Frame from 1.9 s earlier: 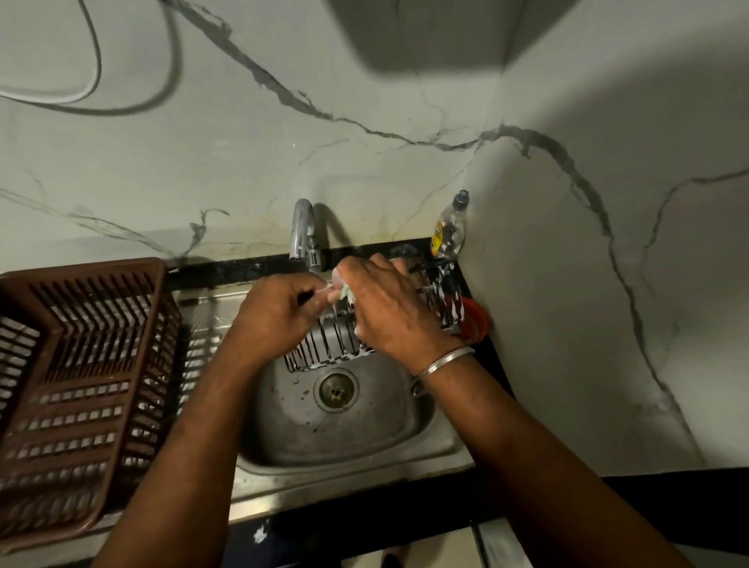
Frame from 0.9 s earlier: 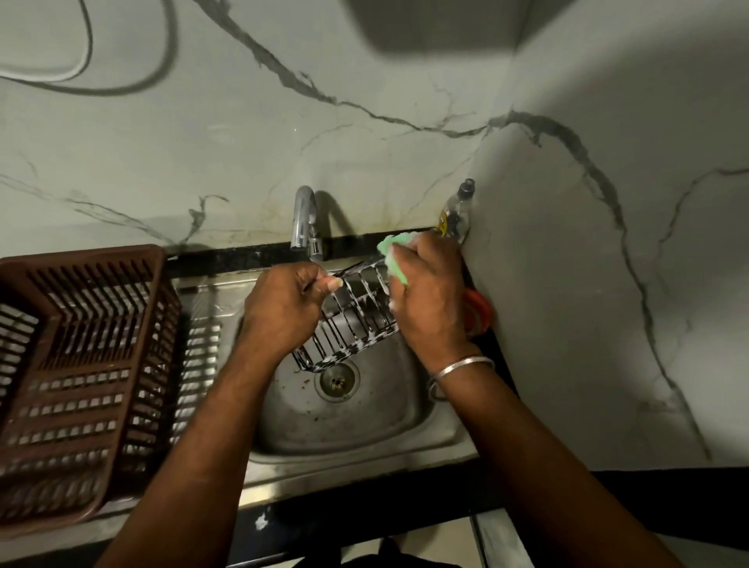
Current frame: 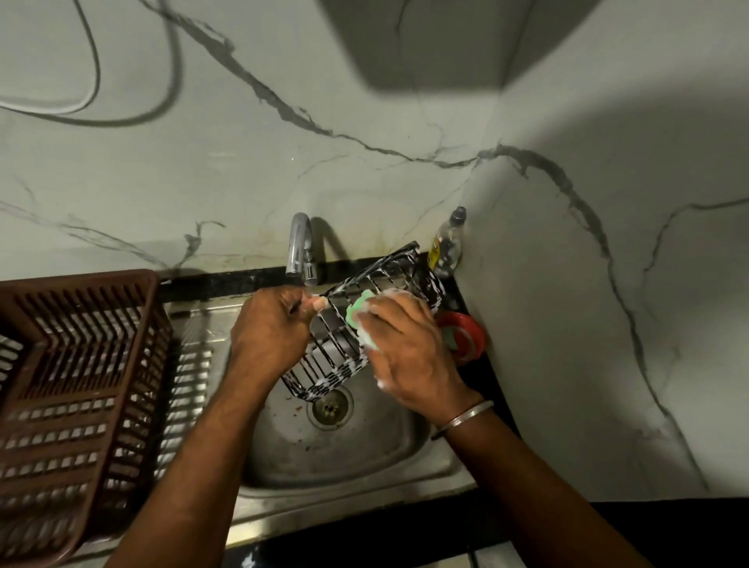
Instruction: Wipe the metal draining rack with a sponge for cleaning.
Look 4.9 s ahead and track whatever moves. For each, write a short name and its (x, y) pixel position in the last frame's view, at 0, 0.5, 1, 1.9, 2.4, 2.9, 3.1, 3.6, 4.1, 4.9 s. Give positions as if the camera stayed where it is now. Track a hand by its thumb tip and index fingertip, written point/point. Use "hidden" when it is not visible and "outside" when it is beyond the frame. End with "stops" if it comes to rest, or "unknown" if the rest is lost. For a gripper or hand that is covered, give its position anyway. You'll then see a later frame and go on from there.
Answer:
black metal wire draining rack: (355, 323) (352, 328) (351, 333) (353, 333) (356, 337) (351, 342) (357, 340) (361, 341) (361, 334) (334, 360)
green soapy sponge: (364, 313) (396, 308) (378, 305) (406, 304) (401, 263) (387, 317) (390, 280) (366, 293) (432, 253) (326, 308)
left hand: (323, 296)/(322, 310) (317, 300)/(318, 311) (318, 304)/(318, 315) (312, 305)/(313, 323) (323, 312)/(323, 328) (313, 318)/(316, 328) (320, 317)/(321, 331) (323, 317)/(324, 328) (310, 319)/(314, 332) (305, 296)/(327, 327)
right hand: (373, 338)/(364, 311) (396, 314)/(392, 298) (382, 310)/(377, 288) (415, 318)/(413, 304) (404, 274)/(403, 249) (390, 327)/(384, 309) (391, 300)/(388, 277) (370, 298)/(364, 288) (437, 255)/(424, 247) (345, 327)/(324, 297)

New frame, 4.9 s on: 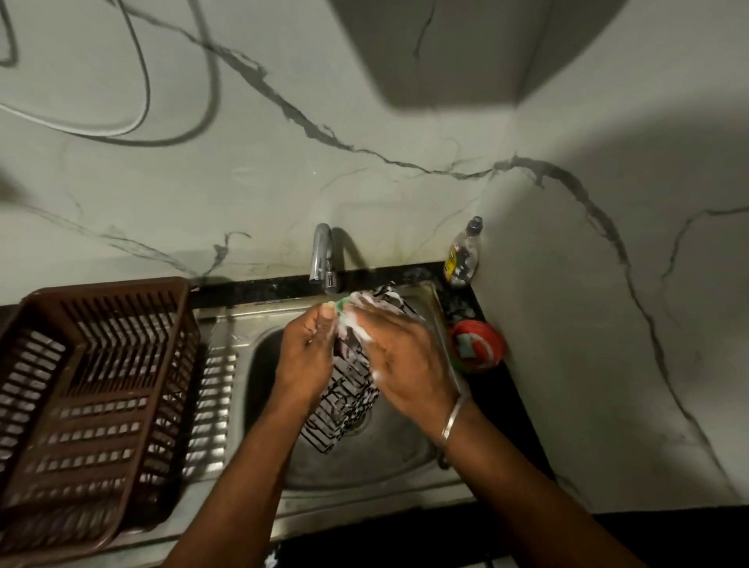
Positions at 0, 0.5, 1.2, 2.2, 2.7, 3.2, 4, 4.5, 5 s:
black metal wire draining rack: (356, 363) (357, 359) (351, 350) (357, 347) (358, 345) (360, 340) (357, 327) (361, 333) (363, 337)
green soapy sponge: (349, 313) (337, 299) (337, 330) (366, 306) (354, 288) (380, 280) (392, 309) (407, 271) (368, 286)
left hand: (329, 302)/(349, 331) (316, 294)/(341, 316) (295, 286)/(313, 316) (313, 282)/(315, 321) (309, 284)/(324, 321) (306, 285)/(314, 325) (292, 277)/(295, 314) (304, 282)/(310, 319) (314, 284)/(318, 323)
right hand: (367, 331)/(347, 302) (367, 306)/(343, 292) (378, 345)/(352, 332) (394, 326)/(377, 310) (363, 303)/(352, 290) (387, 296)/(376, 282) (422, 316)/(409, 301) (419, 291)/(412, 281) (377, 293)/(370, 280)

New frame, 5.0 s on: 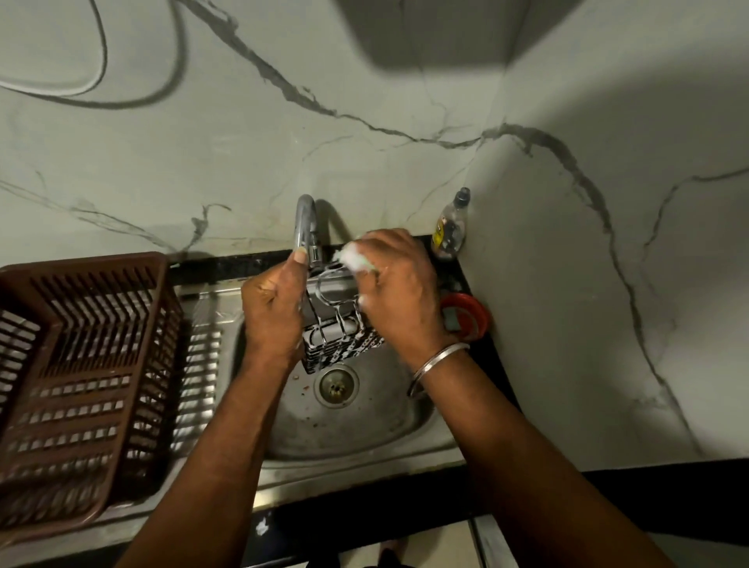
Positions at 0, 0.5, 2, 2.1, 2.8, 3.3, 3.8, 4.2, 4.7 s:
black metal wire draining rack: (349, 309) (355, 320) (361, 305) (367, 303) (363, 294) (370, 306) (371, 301) (376, 310) (368, 308)
green soapy sponge: (353, 258) (367, 254) (329, 266) (317, 265) (313, 316) (346, 278) (352, 267) (296, 285) (343, 266)
left hand: (297, 256)/(302, 295) (337, 279)/(329, 302) (293, 259)/(298, 302) (288, 258)/(295, 301) (276, 253)/(276, 293) (282, 258)/(279, 291) (281, 262)/(278, 296) (291, 263)/(300, 280) (262, 253)/(281, 286)
right hand: (362, 264)/(355, 251) (363, 262)/(358, 255) (353, 273)/(343, 266) (338, 282)/(329, 272) (327, 325)/(335, 320) (339, 287)/(335, 267) (367, 278)/(366, 266) (289, 294)/(293, 273) (339, 276)/(327, 254)

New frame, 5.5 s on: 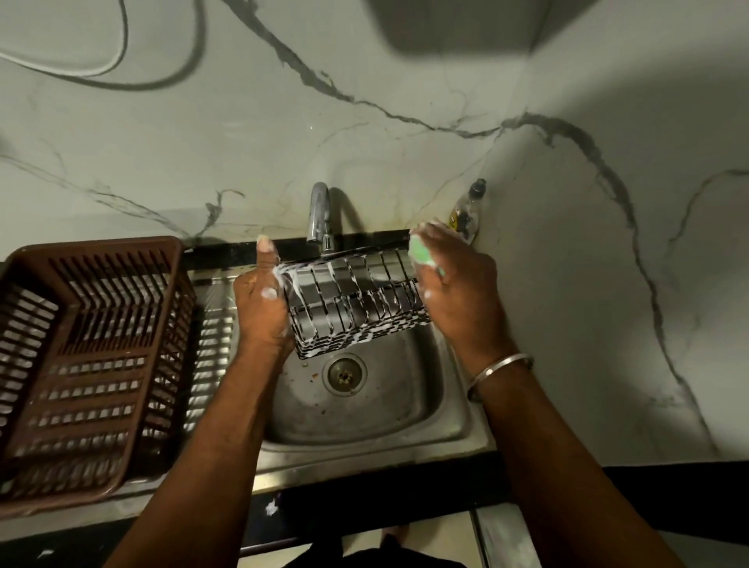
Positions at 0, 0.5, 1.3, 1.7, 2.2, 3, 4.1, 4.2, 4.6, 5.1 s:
black metal wire draining rack: (370, 293) (374, 278) (367, 279) (382, 291) (367, 277) (365, 289) (362, 341) stops
green soapy sponge: (423, 249) (337, 304) (389, 259) (321, 284) (345, 279) (394, 265) (378, 256) (391, 243) (360, 310) (357, 267)
left hand: (269, 230)/(284, 283) (276, 231)/(291, 271) (271, 230)/(275, 261) (291, 239)/(305, 264) (269, 237)/(283, 257) (276, 251)/(292, 261) (361, 275)/(361, 299) (357, 270)/(360, 293) (342, 261)/(356, 279) (350, 272)/(362, 293)
right hand: (422, 257)/(420, 232) (346, 311)/(336, 275) (399, 270)/(396, 242) (324, 283)/(321, 264) (358, 277)/(354, 261) (402, 266)/(396, 247) (376, 252)/(364, 232) (397, 232)/(391, 218) (379, 312)/(360, 289) (357, 282)/(350, 252)

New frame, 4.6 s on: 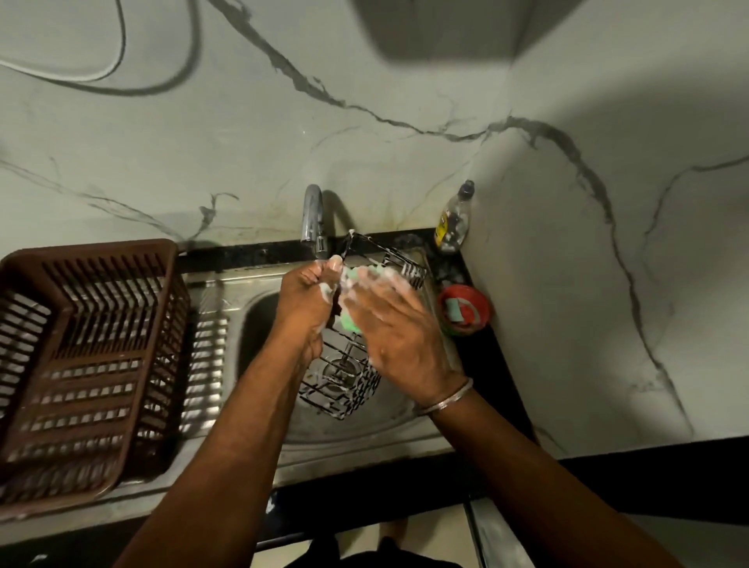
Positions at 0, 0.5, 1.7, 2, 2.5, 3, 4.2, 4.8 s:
black metal wire draining rack: (358, 328) (358, 331) (365, 321) (362, 320) (357, 308) (373, 315) (348, 271) (342, 265)
green soapy sponge: (355, 306) (351, 263) (364, 257) (369, 254) (354, 270) (352, 240) (332, 300) (351, 330)
left hand: (337, 259)/(351, 276) (345, 269)/(357, 289) (303, 265)/(320, 283) (303, 267)/(318, 283) (290, 259)/(310, 278) (314, 261)/(330, 275) (268, 251)/(292, 265) (265, 255)/(278, 263)
right hand: (373, 307)/(354, 285) (352, 278)/(345, 249) (369, 273)/(358, 242) (382, 276)/(364, 238) (356, 300)/(343, 263) (358, 257)/(351, 226) (347, 325)/(320, 301) (376, 338)/(347, 324)

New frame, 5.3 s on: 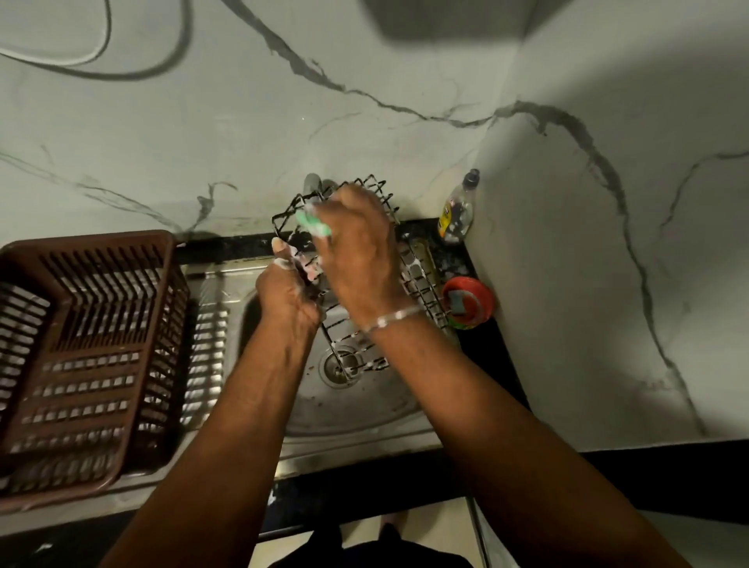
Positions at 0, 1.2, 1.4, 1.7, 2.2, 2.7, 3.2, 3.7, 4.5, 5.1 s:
black metal wire draining rack: (360, 275) (339, 261) (343, 258) (344, 265) (325, 260) (322, 280) (323, 282) (337, 295) (336, 299) (350, 309)
green soapy sponge: (312, 221) (336, 293) (329, 290) (335, 311) (404, 285) (387, 307) (376, 289) (365, 218) (336, 209) (314, 231)
left hand: (283, 238)/(305, 251) (255, 242)/(272, 257) (261, 247)/(274, 260) (259, 246)/(281, 257) (241, 245)/(261, 258) (245, 248)/(261, 268) (245, 250)/(264, 273) (260, 244)/(280, 269) (258, 245)/(281, 260) (289, 246)/(306, 259)
right hand: (314, 236)/(317, 212) (341, 312)/(328, 301) (336, 306)/(323, 297) (347, 317)/(326, 311) (423, 302)/(399, 286) (398, 311)/(386, 296) (387, 291)/(378, 275) (364, 224)/(370, 210) (350, 224)/(345, 206) (318, 239)/(313, 220)

